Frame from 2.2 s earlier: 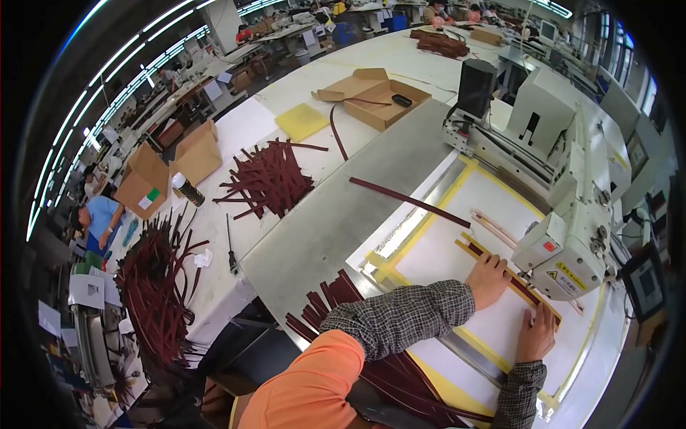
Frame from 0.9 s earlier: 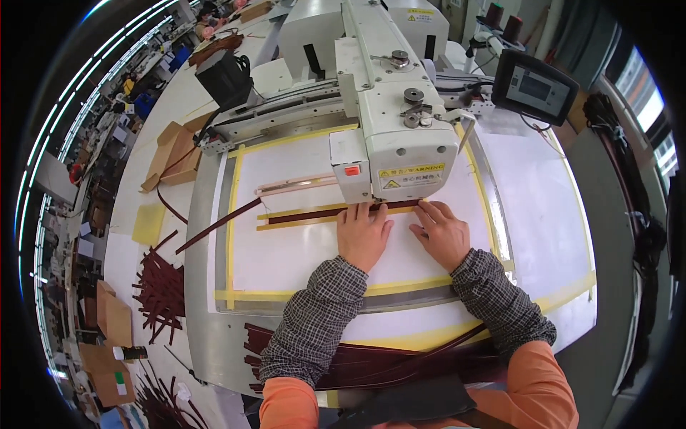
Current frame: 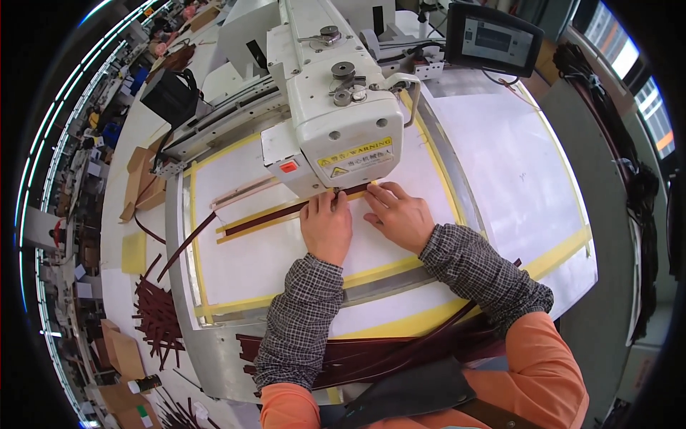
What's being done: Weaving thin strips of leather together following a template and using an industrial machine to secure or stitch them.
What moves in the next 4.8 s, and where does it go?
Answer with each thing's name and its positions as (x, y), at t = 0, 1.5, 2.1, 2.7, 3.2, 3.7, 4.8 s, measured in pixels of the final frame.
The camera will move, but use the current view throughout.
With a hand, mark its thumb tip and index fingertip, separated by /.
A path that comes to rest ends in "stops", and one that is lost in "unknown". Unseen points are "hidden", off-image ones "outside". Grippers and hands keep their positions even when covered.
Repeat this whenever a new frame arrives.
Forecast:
folded maroon leather strap: (300, 207) (334, 194) (423, 161) (430, 163) (430, 163) (430, 164) (422, 167)
small black thread snips: hidden hidden (400, 177) (392, 191) (385, 203) (384, 204) hidden
left hand: (346, 207)/(342, 193) (375, 191)/(371, 191) (361, 198)/(361, 197) (366, 211)/(365, 205) (308, 192)/(302, 186) (365, 218)/(365, 207) (358, 217)/(357, 205)
right hand: (370, 218)/(369, 193) (411, 169)/(418, 162) (398, 178)/(399, 167) (384, 200)/(371, 184) (385, 199)/(374, 181) (384, 199)/(374, 183) (387, 197)/(386, 178)

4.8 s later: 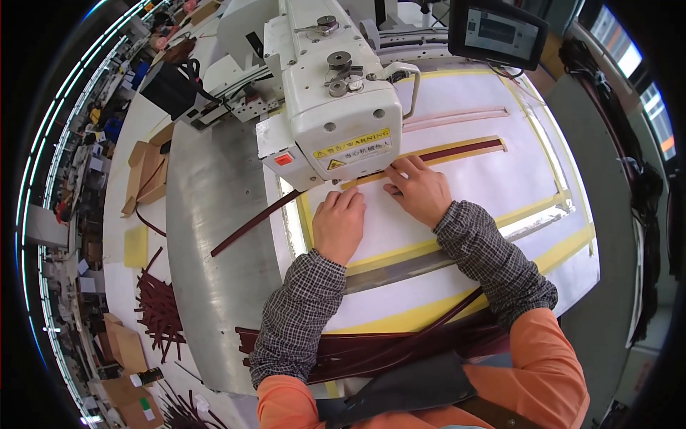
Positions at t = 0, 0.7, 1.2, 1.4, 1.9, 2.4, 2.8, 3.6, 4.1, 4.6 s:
folded maroon leather strap: (427, 158) (410, 165) (393, 164) (380, 170) (360, 172) (342, 181) (324, 184) (300, 196) (296, 196) (260, 218)
folded maroon leather strap: (253, 222) (253, 222) (253, 222) (253, 222) (253, 222) (253, 222) (253, 222) (253, 222) (180, 250) (168, 260)
left hand: (361, 207)/(359, 195) (358, 196)/(352, 181) (344, 189)/(338, 174) (356, 191)/(350, 176) (356, 191)/(348, 176) (336, 195)/(330, 183) (336, 195)/(331, 181) (344, 199)/(339, 180) (203, 218)/(200, 205) (162, 265)/(159, 260)
right hand: (390, 187)/(390, 168) (399, 188)/(400, 168) (408, 179)/(411, 159) (401, 184)/(401, 163) (405, 181)/(406, 161) (404, 183)/(409, 164) (398, 182)/(405, 162) (379, 197)/(379, 177) (382, 195)/(378, 183) (458, 173)/(454, 171)

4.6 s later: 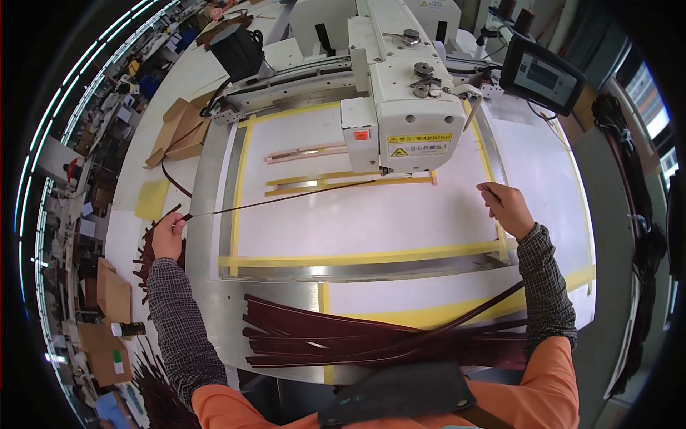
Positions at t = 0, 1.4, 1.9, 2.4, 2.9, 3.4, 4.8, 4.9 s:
folded maroon leather strap: (295, 195) (359, 276) (364, 248) (306, 210) stops
folded maroon leather strap: (184, 219) (154, 311) hidden hidden hidden hidden hidden hidden
long maroon leather strip: hidden hidden hidden hidden (354, 303) (408, 273) (510, 222) (502, 228)
small black thread snips: hidden (354, 301) (453, 309) (428, 324) (420, 297) (551, 250) (391, 232) (396, 237)
left hand: (178, 221)/(176, 216) (167, 282)/(162, 266) (339, 277)/(341, 261) (295, 272)/(295, 259) (310, 295)/(310, 293) (289, 277)/(291, 274) (365, 231)/(362, 222) (371, 232)/(369, 224)
right hand: (484, 195)/(480, 193) (343, 320)/(331, 302) (439, 322)/(439, 302) (417, 330)/(418, 316) (400, 306)/(404, 310) (532, 259)/(531, 257) (391, 238)/(392, 232) (394, 241)/(394, 235)

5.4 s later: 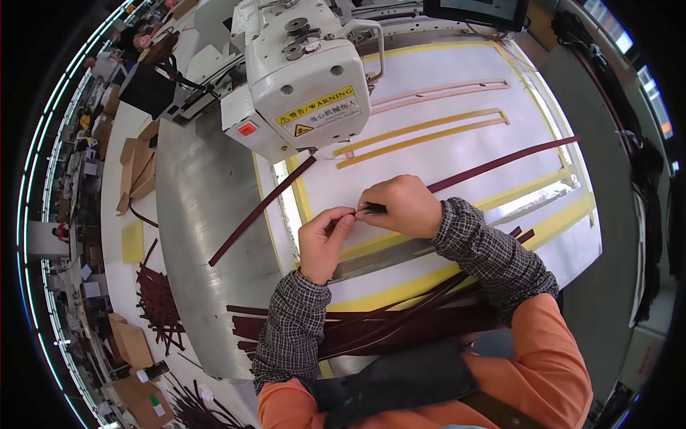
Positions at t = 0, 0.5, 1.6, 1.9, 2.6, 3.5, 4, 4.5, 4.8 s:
long maroon leather strip: (472, 172) (466, 173) (478, 145) (477, 143) (478, 137) (491, 141) (467, 121) (497, 201) (461, 254)
small black thread snips: (372, 209) (378, 209) hidden hidden hidden hidden hidden hidden (421, 128)
left hand: (351, 219)/(351, 210) (351, 220)/(352, 212) (348, 171)/(348, 158) (349, 170)/(350, 158) (349, 173)/(353, 156) (368, 167)/(370, 149) (371, 161)/(373, 144) (362, 166)/(364, 150) (345, 169)/(351, 151)
right hand: (363, 220)/(367, 209) (365, 219)/(367, 211) (365, 150)/(372, 151) (364, 150)/(361, 142) (362, 148)/(358, 140) (384, 141)/(378, 129) (568, 117)/(571, 116) (618, 139)/(611, 122) (401, 131)/(407, 133)

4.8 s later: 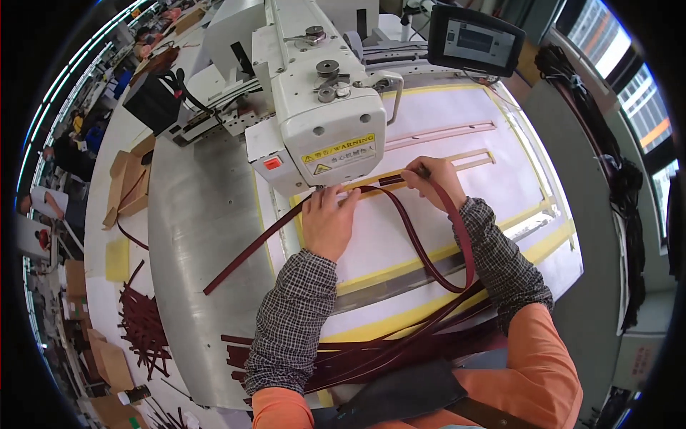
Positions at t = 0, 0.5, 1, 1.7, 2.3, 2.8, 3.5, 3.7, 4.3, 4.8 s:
long maroon leather strip: (456, 289) (462, 287) (455, 296) (446, 296) (422, 174) (424, 176) (415, 179) stops
small black thread snips: (422, 172) (414, 166) (402, 179) (403, 179) (496, 162) (490, 182) (470, 184) (415, 197) (442, 192) (373, 222)
right hand: (405, 174)/(409, 175) (402, 173)/(411, 179) (389, 186)/(400, 186) (395, 185)/(406, 181) (481, 162)/(493, 166) (486, 178)/(486, 162) (468, 181)/(476, 165) (415, 194)/(425, 177) (441, 186)/(447, 173) (371, 215)/(371, 194)

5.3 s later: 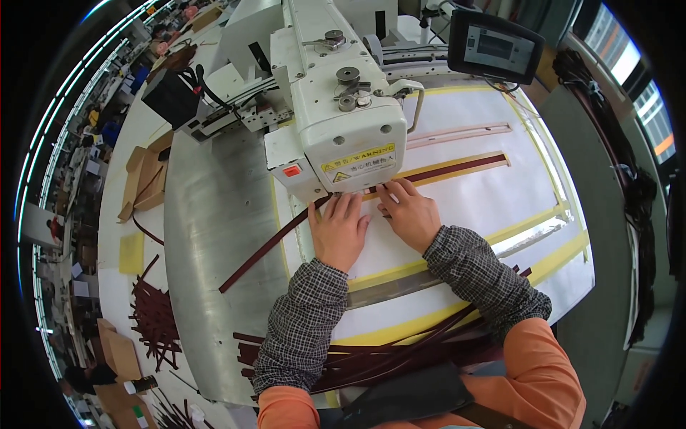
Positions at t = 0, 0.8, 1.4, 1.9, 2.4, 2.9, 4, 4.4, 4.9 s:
long maroon leather strip: (424, 175) (414, 178) (393, 182) (382, 183) (367, 189) (348, 193) (303, 207) stops
left hand: (365, 217)/(357, 194) (366, 214)/(355, 191) (348, 210)/(340, 195) (350, 209)/(342, 195) (356, 208)/(352, 194) (365, 209)/(359, 191) (358, 209)/(354, 193) (346, 208)/(343, 196) (345, 208)/(342, 197)
right hand: (383, 208)/(382, 187) (394, 202)/(399, 181) (395, 203)/(403, 179) (397, 201)/(405, 179) (391, 204)/(395, 183) (390, 204)/(393, 183) (382, 212)/(381, 190) (373, 217)/(372, 196) (377, 215)/(377, 196)

